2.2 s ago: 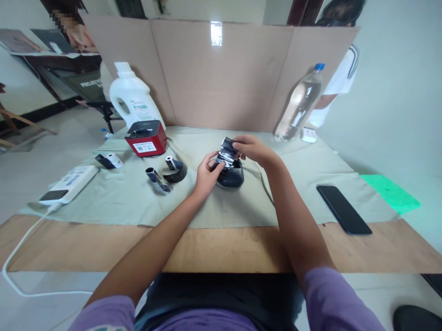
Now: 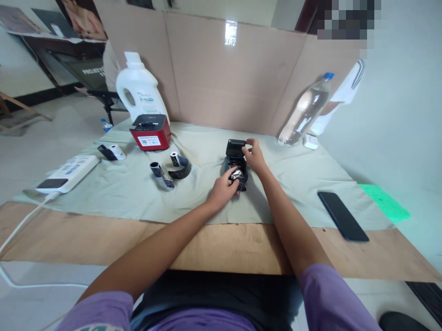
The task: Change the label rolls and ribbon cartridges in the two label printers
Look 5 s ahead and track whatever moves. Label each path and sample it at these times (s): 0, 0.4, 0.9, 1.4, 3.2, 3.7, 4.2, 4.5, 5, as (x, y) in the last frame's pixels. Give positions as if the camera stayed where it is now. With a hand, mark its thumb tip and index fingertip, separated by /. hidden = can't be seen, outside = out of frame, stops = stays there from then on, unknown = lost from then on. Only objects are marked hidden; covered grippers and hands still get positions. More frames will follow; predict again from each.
small black label printer: (236, 168) (235, 170) (235, 173) (255, 157) (277, 147) stops
red and black label printer: (151, 132) (151, 132) (151, 132) (151, 132) (174, 123) (229, 152) stops
left hand: (238, 181)/(239, 169) (235, 182)/(242, 183) (224, 173)/(228, 162) (248, 169)/(250, 147) (162, 121)/(165, 114) (218, 149)/(218, 142) (217, 152)/(217, 150) (217, 152)/(216, 153) (218, 153)/(218, 150)
right hand: (244, 148)/(244, 141) (245, 162)/(240, 162) (238, 163)/(241, 156) (262, 142)/(254, 146) (171, 134)/(187, 112) (227, 165)/(247, 142) (229, 166)/(244, 144) (229, 166)/(244, 143) (234, 163)/(246, 143)

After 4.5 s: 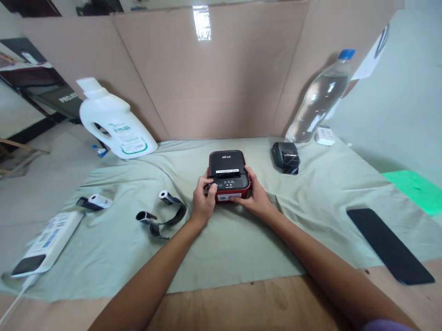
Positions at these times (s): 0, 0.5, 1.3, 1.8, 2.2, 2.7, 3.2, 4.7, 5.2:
black ribbon roll with long curled tail: (168, 200) (168, 200) (168, 200) (168, 200) (168, 200) (168, 200) (168, 200) (210, 143) (220, 151)
black ribbon roll with short tail: hidden (226, 172) (222, 169) (221, 170) (224, 170) (176, 147) (114, 186) (121, 196) (121, 196)
left hand: (212, 185)/(212, 184) (213, 187)/(213, 181) (213, 187)/(214, 180) (213, 187)/(213, 179) (213, 187)/(213, 178) (212, 187)/(213, 178) (215, 183)/(216, 176) (206, 164)/(200, 145) (221, 155)/(224, 144)
right hand: (230, 199)/(243, 165) (234, 195)/(245, 165) (228, 173)/(223, 174) (228, 164)/(222, 168) (233, 172)/(227, 169) (183, 142)/(188, 143) (114, 191)/(117, 187) (218, 138)/(213, 141) (245, 136)/(236, 140)

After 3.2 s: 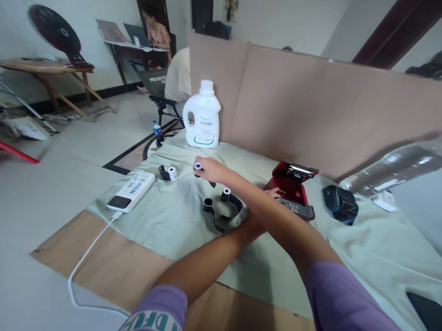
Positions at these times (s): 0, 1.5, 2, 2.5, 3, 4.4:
red and black label printer: (292, 195) (290, 204) (290, 204) (290, 204) (290, 204) (289, 200)
black ribbon roll with long curled tail: (227, 196) (311, 172) (314, 181) (309, 182) (291, 199) (295, 212)
black ribbon roll with short tail: (200, 169) (202, 182) stops
left hand: (277, 202)/(280, 196) (302, 188)/(300, 170) (320, 187)/(316, 177) (321, 196)/(303, 173) (306, 211)/(287, 178) (282, 196)/(276, 201)
right hand: (195, 172)/(196, 169) (327, 174)/(310, 171) (346, 180)/(328, 177) (316, 183)/(312, 179) (291, 192)/(285, 187) (311, 199)/(305, 185)

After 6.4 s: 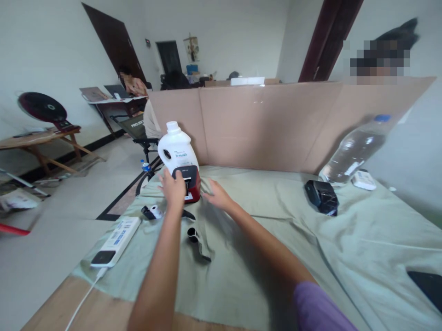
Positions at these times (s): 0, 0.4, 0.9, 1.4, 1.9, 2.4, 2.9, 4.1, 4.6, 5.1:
small black label printer: (322, 197) (317, 193) (298, 201) (272, 218) (273, 216) (273, 215) (273, 215) (274, 214) stops
black ribbon roll with white core: hidden hidden hidden hidden hidden hidden hidden (271, 205) (262, 191) (171, 219)
left hand: (189, 172)/(180, 167) (305, 254)/(293, 231) (327, 290)/(308, 255) (323, 291)/(321, 287) (262, 206)/(260, 202) (260, 207)/(260, 203) (259, 207)/(261, 206) (269, 208)/(270, 203) (266, 197)/(265, 189) (183, 218)/(170, 231)
right hand: (209, 192)/(211, 177) (309, 192)/(329, 182) (288, 203)/(307, 187) (264, 213)/(283, 192) (287, 210)/(279, 204) (284, 213)/(278, 204) (284, 213)/(278, 204) stops

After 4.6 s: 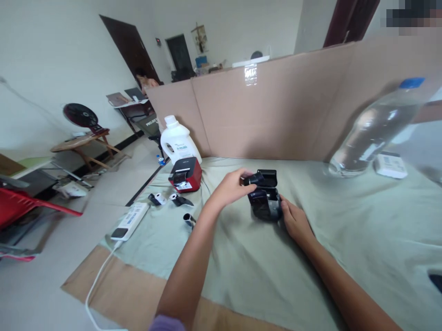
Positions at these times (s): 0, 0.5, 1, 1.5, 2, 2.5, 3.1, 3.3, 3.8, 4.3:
black ribbon roll with white core: (251, 180) (169, 205) (173, 214) (173, 215) stops
thin black ribbon roll with hollow core: (189, 219) (189, 219) (189, 219) (189, 219) (189, 219) (189, 219) (208, 205) (243, 189) (268, 194) (267, 196)
left hand: (253, 185)/(254, 178) (176, 205)/(166, 216) (180, 217)/(173, 219) (165, 221)/(167, 219) (173, 218)/(175, 207) (181, 218)/(180, 207) (213, 209)/(213, 200) (241, 193)/(237, 182) (267, 189)/(271, 187) (267, 192)/(266, 191)

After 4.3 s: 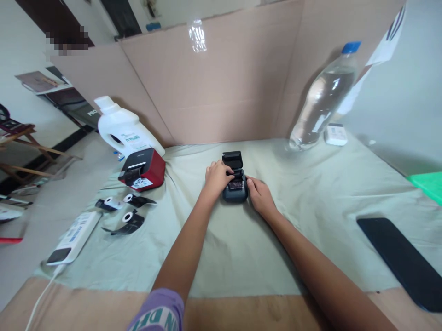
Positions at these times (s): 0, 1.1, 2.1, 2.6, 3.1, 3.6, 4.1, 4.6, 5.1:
small black label printer: (235, 185) (234, 185) (235, 184) (234, 186) (235, 184) (236, 183) (233, 186) (249, 172) (296, 158)
left hand: (234, 175)/(233, 174) (232, 172)/(233, 171) (229, 190)/(234, 186) (226, 187)/(225, 176) (225, 186)/(227, 177) (226, 185)/(228, 178) (227, 185)/(229, 182) (225, 184)/(224, 175) (228, 186)/(230, 178)
right hand: (248, 179)/(242, 176) (247, 180)/(241, 176) (238, 159)/(241, 152) (237, 176)/(236, 165) (237, 177)/(238, 162) (239, 175)/(240, 164) (238, 191)/(240, 174) (239, 186)/(252, 171) (287, 167)/(308, 158)

